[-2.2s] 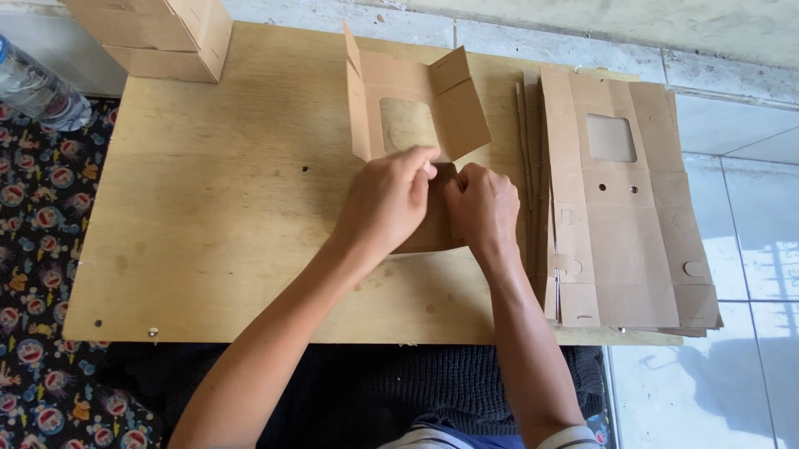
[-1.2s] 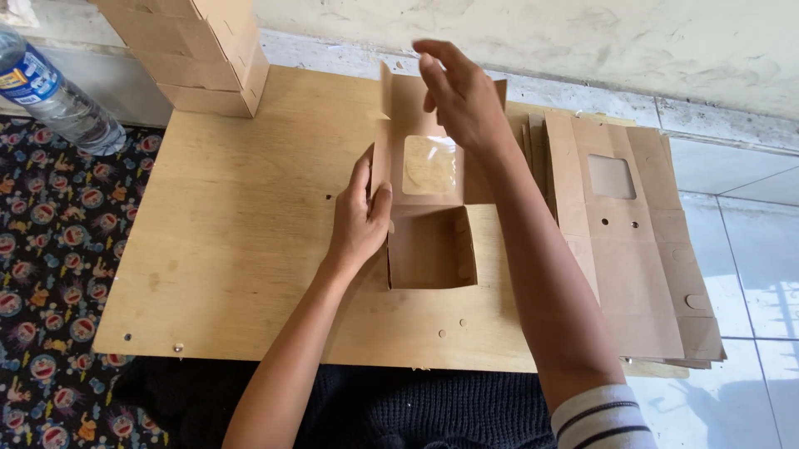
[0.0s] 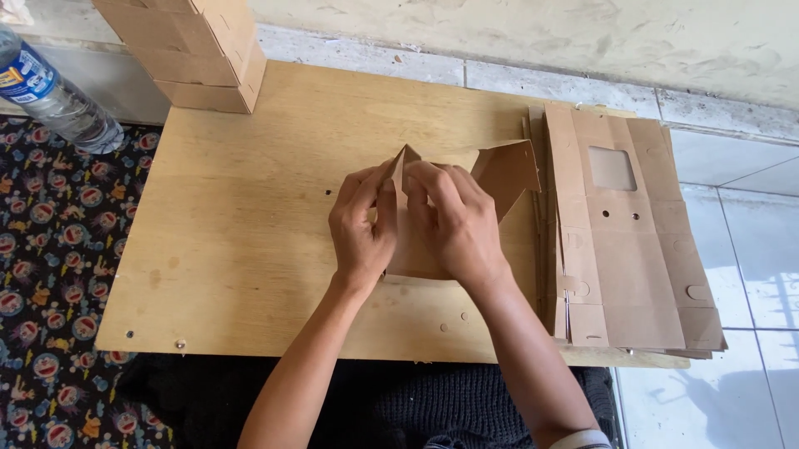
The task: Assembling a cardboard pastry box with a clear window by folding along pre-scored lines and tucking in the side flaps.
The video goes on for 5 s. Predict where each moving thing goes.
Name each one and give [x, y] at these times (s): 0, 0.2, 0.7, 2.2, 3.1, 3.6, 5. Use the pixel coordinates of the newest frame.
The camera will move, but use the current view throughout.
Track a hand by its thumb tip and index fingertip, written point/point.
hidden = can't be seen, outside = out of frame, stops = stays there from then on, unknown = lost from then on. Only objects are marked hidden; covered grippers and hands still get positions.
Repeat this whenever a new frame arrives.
brown cardboard pastry box with window: [431, 210] [446, 191] [453, 169] [461, 171] [469, 172] [467, 168] [464, 180]
left hand: [387, 178]/[397, 158] [390, 185]/[394, 162] [399, 190]/[408, 172] [405, 191]/[407, 177] [427, 204]/[430, 197] [430, 200]/[426, 203] [418, 197]/[418, 197]
right hand: [418, 178]/[404, 168] [406, 192]/[420, 191] [508, 165]/[464, 172] [430, 198]/[449, 212] [442, 202]/[443, 205] [443, 201]/[449, 199] [440, 201]/[443, 206]

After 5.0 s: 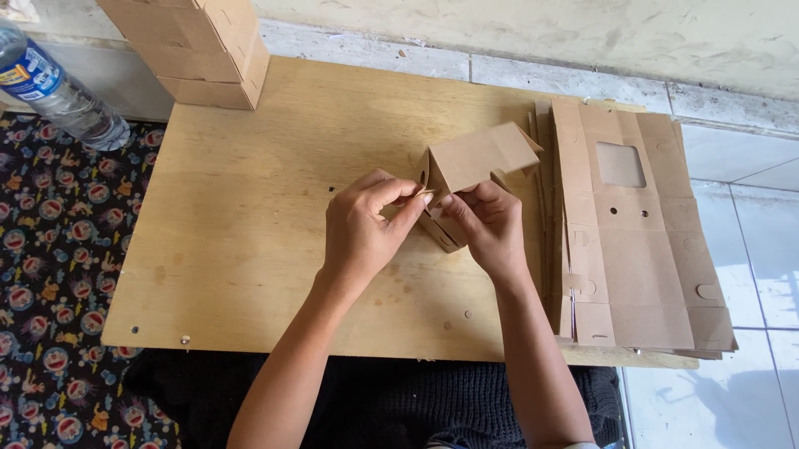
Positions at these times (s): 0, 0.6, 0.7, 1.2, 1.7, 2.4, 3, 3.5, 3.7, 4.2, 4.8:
brown cardboard pastry box with window: [468, 177] [475, 188] [475, 190] [477, 199] [470, 200] [468, 210] [466, 200] [470, 183] [473, 184] stops
left hand: [420, 194]/[420, 194] [411, 191]/[415, 183] [414, 193]/[420, 182] [419, 185]/[416, 184] [413, 187]/[417, 189] [410, 188]/[424, 158] [497, 264]/[483, 236] [493, 217]/[500, 216] [496, 220]/[503, 218] [494, 220]/[505, 214] [495, 230]/[516, 213]
right hand: [443, 198]/[447, 203] [423, 197]/[431, 218] [434, 202]/[432, 191] [421, 187]/[431, 209] [445, 195]/[446, 197] [471, 255]/[475, 256] [525, 216]/[532, 217] [518, 222]/[518, 218] [513, 225]/[515, 221] [508, 224]/[513, 229] [507, 222]/[515, 236]

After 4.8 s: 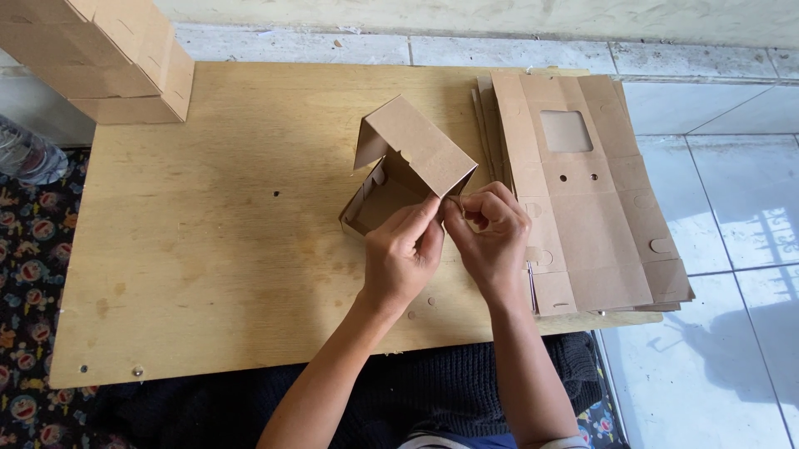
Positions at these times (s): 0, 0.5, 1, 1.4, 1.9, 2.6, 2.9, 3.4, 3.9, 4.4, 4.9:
brown cardboard pastry box with window: [407, 171] [412, 185] [419, 200] [423, 181] [429, 215] [429, 232] [427, 232] [414, 225] [421, 240] [412, 245] [409, 245]
left hand: [431, 211]/[445, 192] [454, 209]/[450, 209] [466, 211]/[447, 223] [459, 208]/[459, 211] [449, 213]/[450, 233] [407, 296]/[396, 290] [390, 255]/[361, 210] [351, 225]/[360, 186] [357, 237]/[371, 203] [347, 231]/[374, 209] [321, 253]/[372, 210]
right hand: [446, 201]/[454, 214] [456, 217]/[475, 205] [474, 216]/[478, 212] [460, 223]/[477, 203] [468, 212]/[483, 185] [460, 230]/[474, 188] [460, 231]/[456, 236] [464, 218]/[470, 229] [464, 243]/[449, 183] [459, 250]/[453, 212] [458, 241]/[440, 223]

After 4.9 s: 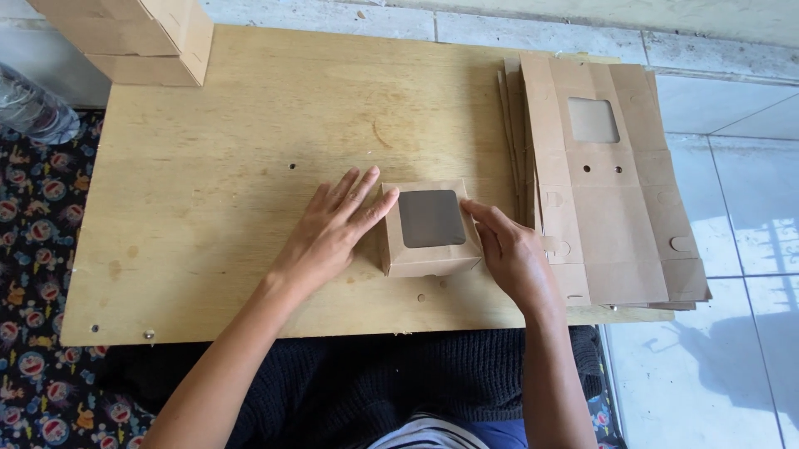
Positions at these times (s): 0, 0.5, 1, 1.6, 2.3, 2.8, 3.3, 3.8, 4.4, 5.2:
brown cardboard pastry box with window: [429, 228] [428, 229] [429, 221] [415, 157] [414, 186] [421, 195] [400, 190] [400, 177] [345, 100] [273, 51]
left hand: [339, 231]/[394, 191] [415, 246]/[376, 197] [413, 240]/[380, 202] [381, 163]/[360, 121] [380, 170]/[368, 135] [405, 191]/[379, 152] [359, 168]/[358, 136] [347, 158]/[338, 116] [330, 154]/[292, 107] [247, 107]/[216, 72]
right hand: [481, 228]/[464, 208] [455, 241]/[472, 205] [452, 239]/[465, 212] [428, 175]/[462, 130] [437, 180]/[453, 143] [430, 180]/[440, 178] [427, 173]/[435, 139] [427, 168]/[432, 134] [394, 97]/[393, 88] [306, 55]/[322, 47]

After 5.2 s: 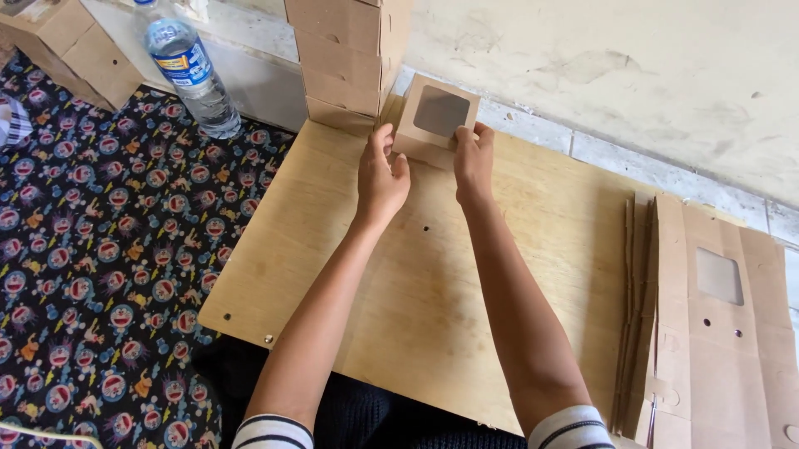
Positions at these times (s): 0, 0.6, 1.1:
right hand: [461, 130]/[470, 124] [442, 127]/[460, 119] [453, 125]/[464, 116]

